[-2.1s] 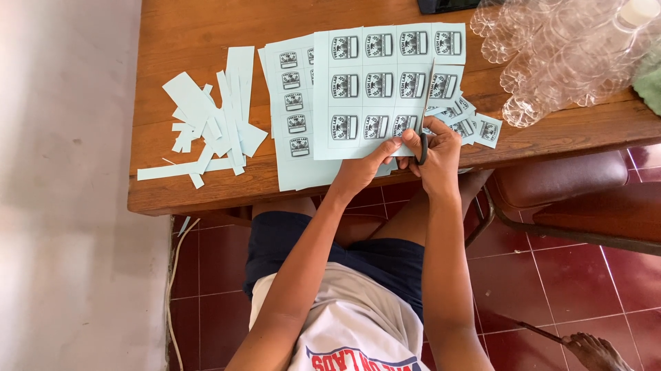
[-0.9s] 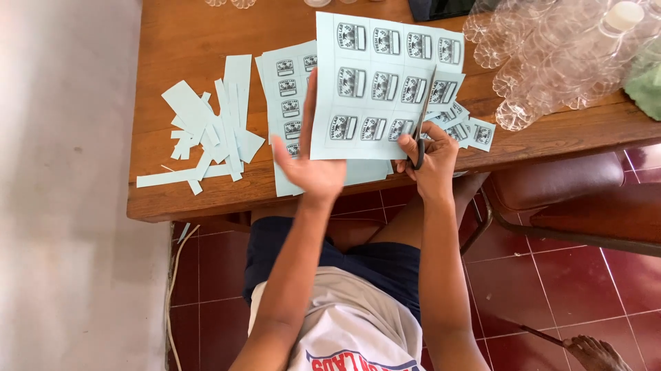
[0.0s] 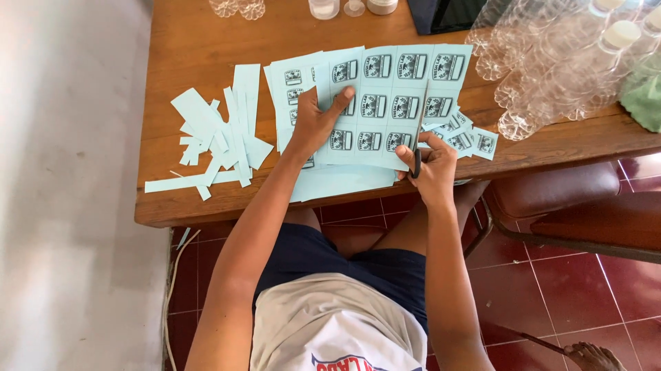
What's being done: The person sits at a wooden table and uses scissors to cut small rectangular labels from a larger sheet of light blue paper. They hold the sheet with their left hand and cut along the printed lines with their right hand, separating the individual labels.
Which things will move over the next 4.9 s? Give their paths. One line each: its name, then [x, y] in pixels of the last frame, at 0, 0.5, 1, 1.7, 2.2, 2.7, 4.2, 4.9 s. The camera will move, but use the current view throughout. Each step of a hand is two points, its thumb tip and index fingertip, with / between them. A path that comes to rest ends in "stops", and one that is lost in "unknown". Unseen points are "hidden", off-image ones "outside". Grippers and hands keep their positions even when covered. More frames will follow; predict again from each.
light blue printed label sheet: [376, 106] [373, 114] [372, 114] [372, 112] [370, 114] [371, 113] [372, 120] [371, 120]
left hand: [356, 86]/[352, 101] [358, 96]/[354, 105] [366, 106]/[357, 104] [368, 105]/[357, 100] [368, 106]/[356, 102] [366, 108]/[356, 103] [369, 120]/[359, 108] [370, 120]/[359, 110]
right hand: [399, 148]/[407, 145] [399, 146]/[404, 145] [398, 144]/[404, 143] [398, 138]/[403, 141] [394, 137]/[402, 140] [396, 134]/[403, 137] stops

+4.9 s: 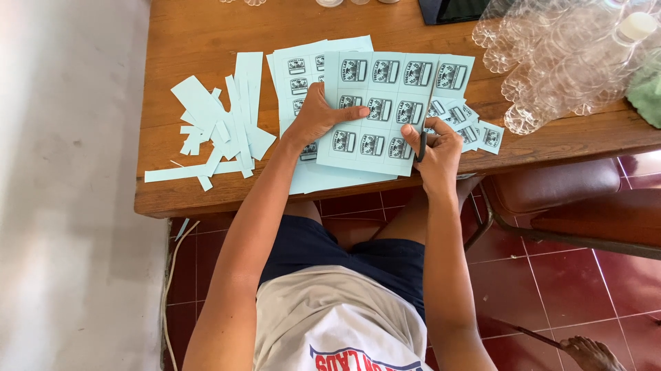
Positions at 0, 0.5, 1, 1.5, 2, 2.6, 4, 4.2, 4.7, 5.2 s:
black-handled scissors: [426, 114] [428, 114] [426, 113] [428, 113] [427, 112] [428, 109] [387, 51] [383, 49] [369, 59] [333, 80]
light blue printed label sheet: [379, 110] [379, 113] [379, 113] [378, 116] [378, 115] [377, 113] [307, 12] [304, 18] [285, 31] [251, 52]
left hand: [378, 110]/[366, 99] [380, 115]/[366, 101] [379, 113]/[364, 102] [378, 119]/[366, 104] [379, 118]/[370, 104] [376, 114]/[368, 99] [305, 52]/[312, 42] [328, 62]/[337, 57] [322, 61]/[321, 53] [296, 53]/[301, 86]
right hand: [406, 125]/[411, 130] [408, 122]/[414, 130] [408, 121]/[414, 130] [410, 119]/[413, 131] [408, 118]/[413, 129] [407, 116]/[412, 127] [352, 59]/[371, 60] [351, 51]/[371, 51] [341, 65]/[358, 61] [312, 96]/[324, 92]

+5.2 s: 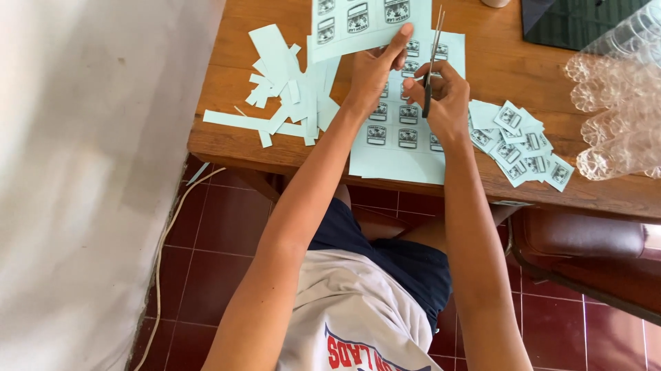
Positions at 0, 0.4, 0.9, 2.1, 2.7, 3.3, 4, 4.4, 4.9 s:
light blue printed label sheet: [364, 14] [368, 20] [375, 23] [370, 24] [370, 20] [368, 17] [371, 16] [371, 17] [376, 17]
left hand: [412, 29]/[399, 65] [420, 34]/[405, 67] [430, 44]/[413, 78] [422, 42]/[416, 59] [421, 41]/[413, 54] [421, 42]/[405, 70] [424, 45]/[402, 71] [424, 45]/[405, 70] [430, 47]/[393, 78]
right hand: [404, 79]/[415, 79] [399, 86]/[409, 83] [405, 81]/[410, 80] [406, 81]/[412, 87] [405, 81]/[413, 90] stops

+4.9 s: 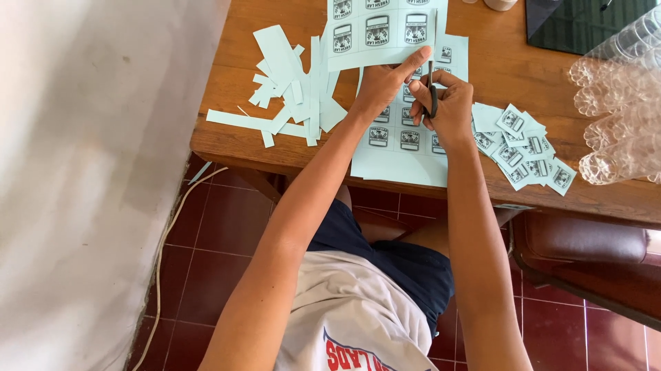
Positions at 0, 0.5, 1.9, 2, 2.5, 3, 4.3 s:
black-handled scissors: [431, 70] [433, 70] [475, 59] [481, 55] [435, 75] [544, 62] [539, 89]
light blue printed label sheet: [379, 21] [381, 20] [380, 29] [388, 26] [364, 21] [446, 42] [413, 100]
blank light blue paper strip: hidden hidden [437, 34] [444, 34] [399, 23] [335, 49] [335, 49]
left hand: [432, 51]/[394, 81] [434, 52]/[411, 86] [410, 58]/[394, 73] [406, 61]/[385, 71] [369, 44]/[362, 52] [400, 74]/[395, 79] [405, 60]/[405, 64]
right hand: [409, 79]/[417, 94] [410, 80]/[418, 93] [453, 56]/[451, 64] [457, 58]/[453, 67] [413, 90]/[414, 94] [550, 69]/[515, 59] [509, 116]/[499, 96]

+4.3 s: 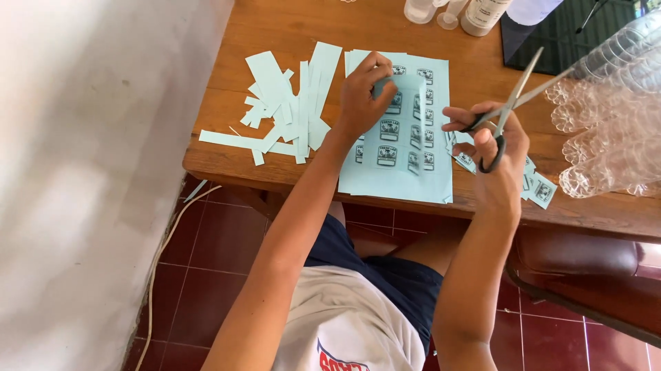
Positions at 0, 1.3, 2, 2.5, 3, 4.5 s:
black-handled scissors: [508, 107] [486, 130] [486, 139] [455, 157] [454, 158] [458, 151]
light blue printed label sheet: [398, 118] [424, 74] [415, 69] [411, 67] [421, 78] [421, 78]
left hand: [388, 81]/[389, 85] [413, 89]/[412, 64] [384, 99]/[394, 61] [391, 59]/[395, 46] [401, 69]/[403, 55] [398, 70]/[394, 58]
right hand: [481, 132]/[475, 114] [452, 118]/[472, 122] [456, 136]/[469, 139] [431, 158]/[441, 152] [430, 161]/[441, 156] [436, 163]/[440, 165]

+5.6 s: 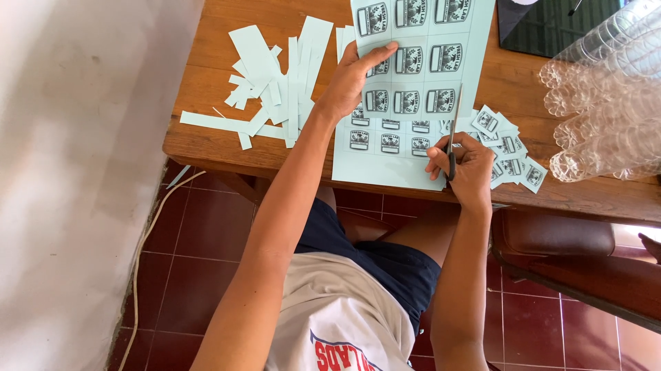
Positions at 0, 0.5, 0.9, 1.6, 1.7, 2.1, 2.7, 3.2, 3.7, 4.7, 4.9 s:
light blue printed label sheet: [415, 59] [415, 59] [415, 59] [413, 58] [413, 58] [416, 62] [416, 62] [419, 68] [420, 69] [424, 72] [424, 72]
left hand: [391, 51]/[388, 39] [389, 49]/[391, 41] [391, 50]/[390, 40] [412, 72]/[405, 39] [413, 72]/[404, 38] [414, 76]/[403, 41] [415, 76]/[404, 44] [417, 83]/[407, 49] [415, 83]/[384, 48] [417, 89]/[392, 52] [417, 88]/[391, 52]

